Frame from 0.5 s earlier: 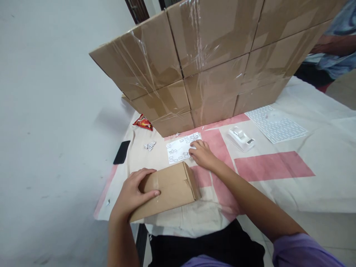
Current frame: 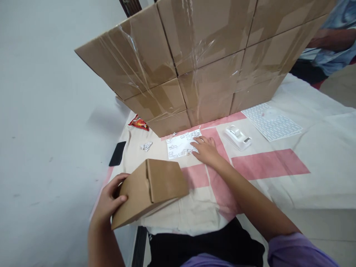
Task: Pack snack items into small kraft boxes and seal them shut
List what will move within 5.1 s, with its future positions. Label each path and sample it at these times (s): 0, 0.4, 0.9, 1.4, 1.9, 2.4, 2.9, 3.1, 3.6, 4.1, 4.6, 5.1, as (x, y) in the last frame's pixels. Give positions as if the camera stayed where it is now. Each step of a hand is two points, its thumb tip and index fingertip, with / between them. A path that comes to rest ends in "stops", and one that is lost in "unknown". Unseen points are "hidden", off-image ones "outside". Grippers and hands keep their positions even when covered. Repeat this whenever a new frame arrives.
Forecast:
taped small kraft box: (149, 191) (158, 190) (169, 187) stops
white label sheet: (185, 145) (200, 137) (200, 139) (200, 139) (201, 139) (201, 141) stops
left hand: (130, 194)/(131, 178) (145, 191)/(144, 174) (162, 176)/(164, 164) (179, 150)/(182, 146) stops
right hand: (194, 151)/(191, 145) (203, 146)/(203, 138) (192, 146)/(192, 142) (192, 147)/(192, 142) (192, 150)/(186, 148) (189, 154)/(185, 151) (190, 156)/(184, 151) (191, 155)/(183, 151) (191, 155)/(184, 152) (191, 155)/(184, 152) (194, 156)/(183, 150) (194, 156)/(182, 151)

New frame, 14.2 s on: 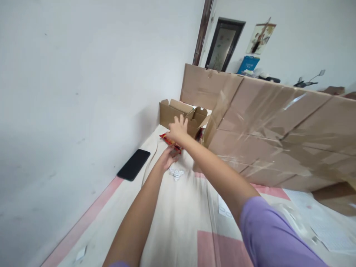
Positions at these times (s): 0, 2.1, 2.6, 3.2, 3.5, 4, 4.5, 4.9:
red snack bag: (171, 142) (176, 184) (168, 169) (171, 173) (172, 174) (167, 205) (201, 229) outside
small kraft box with flaps: (182, 117) (231, 242) (231, 242) (231, 242) (231, 242) (231, 242) (231, 242) (232, 255)
green lidded jar: hidden (196, 108) (181, 111) (175, 91) (154, 102) (185, 150) (188, 151) (188, 151)
left hand: (175, 144)/(177, 143) (172, 174)/(172, 178) (152, 151)/(162, 153) (156, 150)/(164, 152) (169, 159)/(169, 156) (177, 191)/(174, 185) outside/(139, 221) outside

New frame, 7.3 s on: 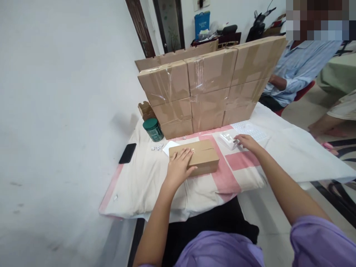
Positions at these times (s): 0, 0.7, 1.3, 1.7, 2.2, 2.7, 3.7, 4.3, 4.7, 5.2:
right hand: (236, 137)/(234, 140) (230, 137)/(232, 136) (229, 137)/(235, 139) (229, 139)/(238, 142) (233, 141)/(241, 142) (234, 142)/(243, 143) (235, 144)/(243, 145) (236, 143)/(244, 145) (236, 144)/(243, 146) (236, 142)/(241, 147)

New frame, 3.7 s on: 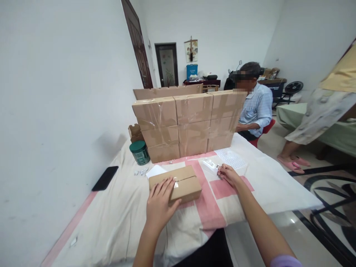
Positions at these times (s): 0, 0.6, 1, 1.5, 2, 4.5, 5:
small kraft box with flaps: (176, 186) (175, 185) (175, 185) (174, 184) (174, 183) (169, 165) (173, 172)
piece of clear tape: hidden hidden hidden hidden (217, 170) (159, 156) (170, 166)
left hand: (177, 197)/(175, 180) (176, 193)/(174, 177) (176, 193)/(174, 177) (177, 193)/(174, 177) (177, 192)/(174, 176) (160, 156)/(160, 157) (169, 164)/(171, 166)
right hand: (218, 170)/(225, 171) (218, 169)/(226, 171) (218, 170)/(225, 172) (218, 169)/(224, 174) (219, 168)/(224, 176) (174, 169)/(171, 158) (171, 178)/(170, 161)

